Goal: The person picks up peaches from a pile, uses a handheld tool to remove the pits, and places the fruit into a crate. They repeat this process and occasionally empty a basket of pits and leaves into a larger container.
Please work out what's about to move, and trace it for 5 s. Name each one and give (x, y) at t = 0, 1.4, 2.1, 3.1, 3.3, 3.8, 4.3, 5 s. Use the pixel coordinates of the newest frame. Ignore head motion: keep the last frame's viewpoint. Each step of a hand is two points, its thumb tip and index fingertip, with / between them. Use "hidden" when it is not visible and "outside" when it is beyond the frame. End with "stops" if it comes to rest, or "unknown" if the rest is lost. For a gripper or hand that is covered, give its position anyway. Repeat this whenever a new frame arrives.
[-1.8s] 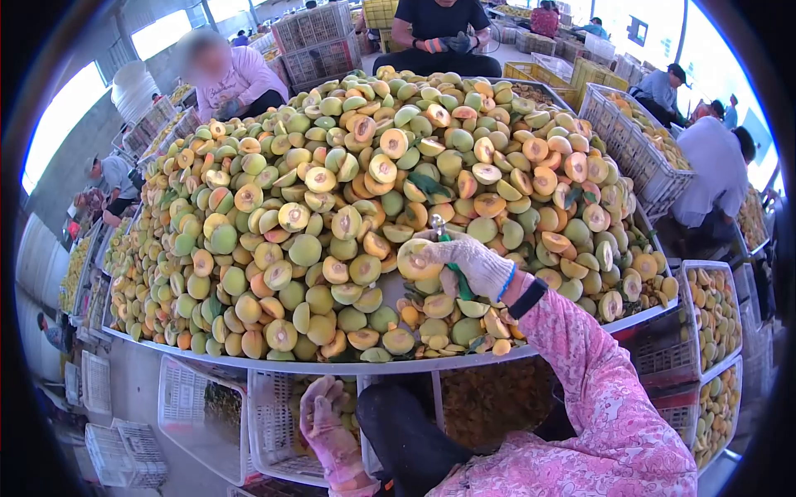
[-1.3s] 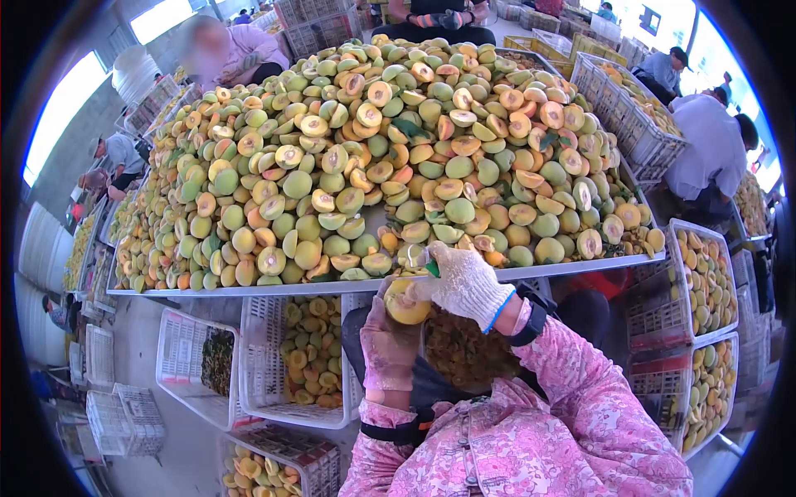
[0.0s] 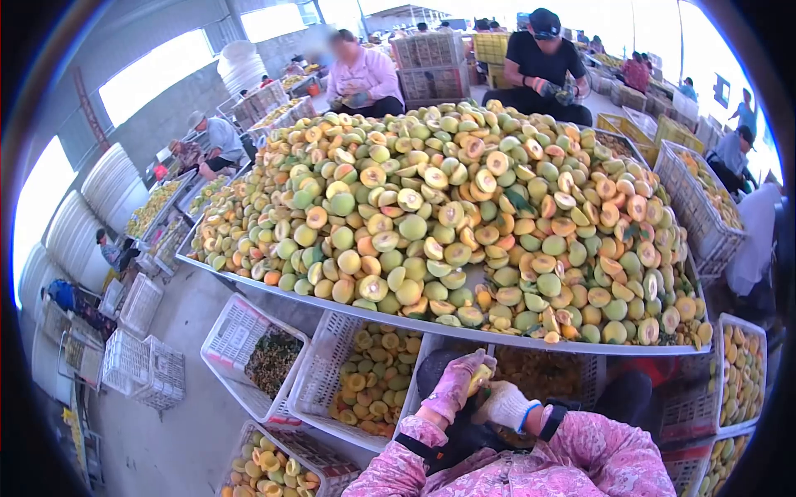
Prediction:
green-handled pitting tool: hidden (486, 405) (505, 399) (497, 354) (442, 366) (465, 385) (497, 336) (531, 271)
yellow-green peach half: (479, 378) (494, 386) (508, 388) (404, 355) (413, 349) (424, 354) hidden hidden
left hand: (480, 352)/(491, 360) (501, 375)/(502, 376) (511, 374)/(517, 378) (372, 345)/(393, 336) (382, 338)/(404, 331) (396, 335)/(420, 334) (365, 331)/(368, 325) (462, 323)/(467, 312)
right hand: (474, 420)/(482, 408) (458, 425)/(472, 421) (476, 421)/(486, 422) (497, 371)/(495, 357) (449, 381)/(448, 368) (482, 386)/(471, 384) (509, 241)/(509, 237) (516, 284)/(522, 272)

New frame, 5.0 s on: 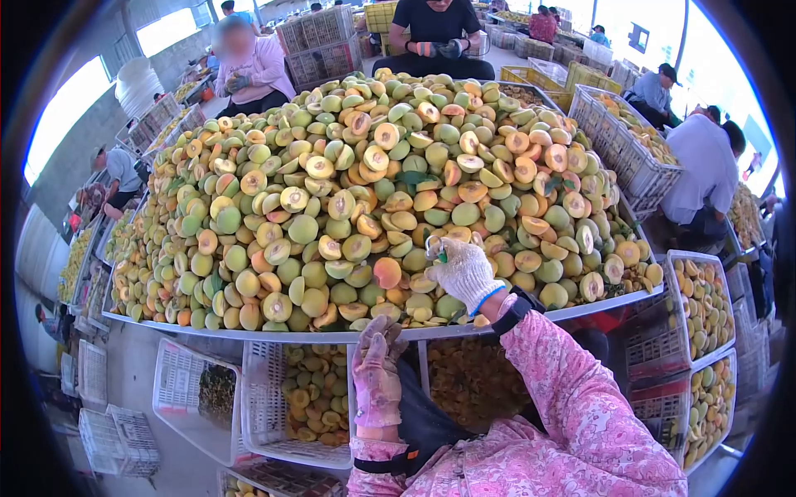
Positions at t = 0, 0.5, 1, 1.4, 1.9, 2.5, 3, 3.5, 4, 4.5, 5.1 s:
green-handled pitting tool: (442, 255) (425, 291) (405, 335) (444, 354) (437, 375) (420, 379) (412, 386) (405, 415) (428, 406) (502, 388) (449, 365)
red-orange peach half: (387, 272) (382, 309) (377, 351) (401, 371) (411, 366) (394, 370) (397, 373) (409, 384) (424, 384) (458, 359) (425, 378)
left hand: (372, 334)/(377, 319) (353, 341)/(360, 332) (346, 342)/(372, 318) (378, 363)/(382, 342) (395, 383)/(391, 347) (351, 365)/(384, 349) (359, 359)/(394, 354) (394, 371)/(408, 364) (397, 363)/(434, 362) (428, 343)/(456, 338) (405, 356)/(417, 348)
right hand: (427, 273)/(432, 258) (374, 273)/(382, 267) (384, 343)/(382, 338) (446, 380)/(450, 349) (429, 393)/(432, 371) (409, 404)/(426, 377) (406, 406)/(409, 385) (396, 445)/(404, 429) (427, 438)/(427, 424) (482, 426)/(481, 408) (463, 371)/(461, 361)

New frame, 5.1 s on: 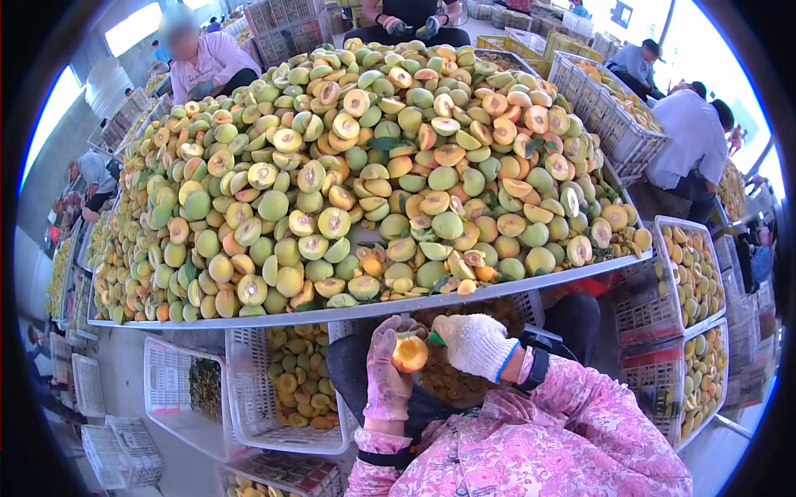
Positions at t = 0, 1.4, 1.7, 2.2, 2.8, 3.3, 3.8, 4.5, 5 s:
green-handled pitting tool: (434, 338) (423, 190) (388, 308) (420, 350) (398, 379) (394, 388) (440, 387) (437, 336) (434, 333)
yellow-orange peach half: hidden (417, 203) (387, 327) (398, 344) (393, 356) (395, 365) (435, 362) (427, 349) (407, 376)
left hand: (386, 331)/(399, 322) (294, 331)/(299, 321) (352, 310)/(376, 294) (367, 332)/(389, 319) (378, 338)/(394, 337) (381, 341)/(400, 347) (410, 337)/(443, 338) (406, 335)/(412, 326) (394, 354)/(393, 324)
right hand: (450, 343)/(447, 333) (419, 216)/(428, 199) (402, 329)/(390, 296) (421, 370)/(425, 347) (382, 417)/(395, 404) (381, 423)/(394, 413) (446, 423)/(444, 415) (450, 338)/(450, 330) (447, 341)/(446, 328)

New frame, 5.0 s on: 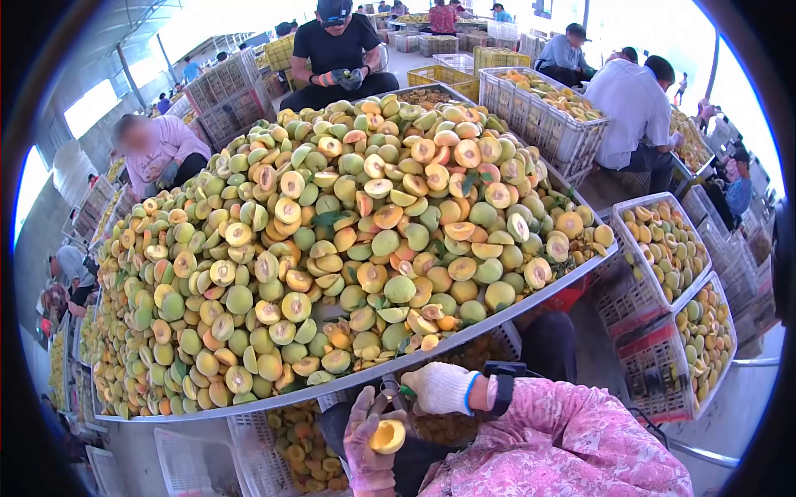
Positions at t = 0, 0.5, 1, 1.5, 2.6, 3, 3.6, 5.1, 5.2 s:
green-handled pitting tool: (407, 391) (377, 218) (390, 267) (400, 405) (367, 409) (369, 422) (367, 441) (302, 314) (320, 345)
orange peach half: hidden hidden (364, 288) (366, 410) (347, 408) (351, 414) (356, 420) hidden hidden
pale yellow-green peach half: hidden hidden hidden hidden hidden hidden hidden (294, 346) (308, 380)
left hand: (369, 420)/(365, 392) (250, 414)/(248, 407) (311, 388)/(321, 368) (326, 404)/(349, 388) (330, 400)/(331, 385) (343, 406)/(342, 389) (338, 403)/(348, 393) (275, 402)/(282, 383) (278, 401)/(289, 372)
right hand: (420, 396)/(417, 384) (388, 218)/(384, 212) (378, 298)/(372, 277) (405, 426)/(405, 400) (369, 433)/(365, 414) (375, 453)/(376, 437) (373, 475)/(374, 462) (294, 348)/(293, 330) (307, 379)/(307, 359)

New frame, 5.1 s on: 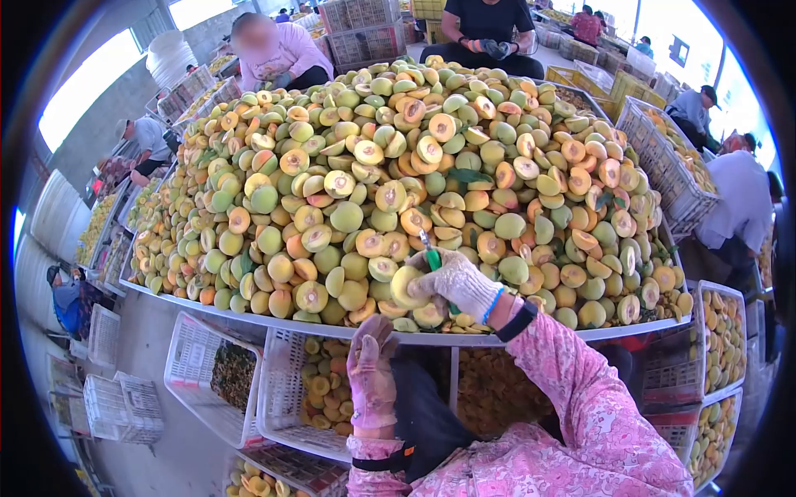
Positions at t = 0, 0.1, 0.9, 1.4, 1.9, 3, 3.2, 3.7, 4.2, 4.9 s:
green-handled pitting tool: (432, 257) (443, 296) (464, 376) (453, 393) (452, 406) (463, 412) (464, 422) (479, 430) (510, 413) (501, 222)
pale yellow-green peach half: (409, 287) (413, 327) (456, 377) (447, 384) (454, 388) hidden hidden (489, 406) (406, 395) hidden
left hand: (363, 337)/(373, 319) (373, 338)/(390, 311) (429, 362)/(454, 352) (448, 373)/(451, 363) (452, 377)/(456, 372) (471, 397)/(471, 388) (480, 399)/(480, 391) (481, 392)/(493, 384) (362, 383)/(395, 373) (324, 350)/(328, 340)
right hand: (411, 288)/(412, 269) (417, 326)/(420, 305) (472, 386)/(473, 370) (447, 415)/(448, 399) (445, 444)/(454, 436) (468, 443)/(468, 427) (457, 455)/(461, 443) (464, 467)/(471, 457) (510, 434)/(508, 418) (511, 235)/(508, 216)

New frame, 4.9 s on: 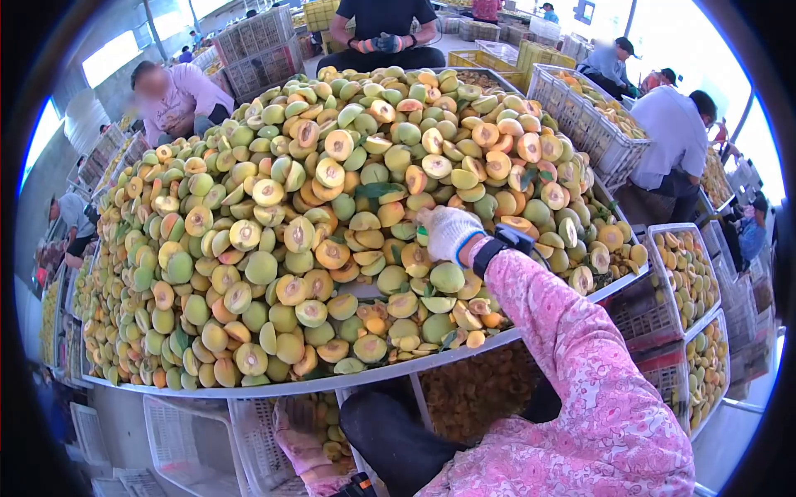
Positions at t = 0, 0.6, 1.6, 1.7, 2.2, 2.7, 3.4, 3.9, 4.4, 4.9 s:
green-handled pitting tool: (422, 231) (426, 417) (425, 408) (425, 407) (417, 412) (420, 437) hidden hidden (417, 432) (424, 453)
yellow peach half: hidden (400, 428) (405, 414) (403, 412) (400, 414) (405, 421) (399, 423) (395, 424) (412, 425) (418, 444)
left hand: (281, 408)/(283, 396) (353, 426)/(380, 397) (368, 414)/(388, 391) (372, 413)/(388, 389) (402, 407)/(392, 394) (412, 415)/(406, 404) (425, 420)/(417, 413) (413, 418)/(401, 408) (396, 428)/(412, 403) (399, 437)/(422, 422)
right hand: (435, 243)/(428, 223) (415, 443)/(399, 407) (427, 421)/(429, 401) (428, 419)/(429, 401) (425, 428)/(419, 415) (421, 471)/(427, 464) (407, 472)/(401, 467) (415, 462)/(412, 439) (426, 462)/(420, 426) (432, 485)/(432, 458)

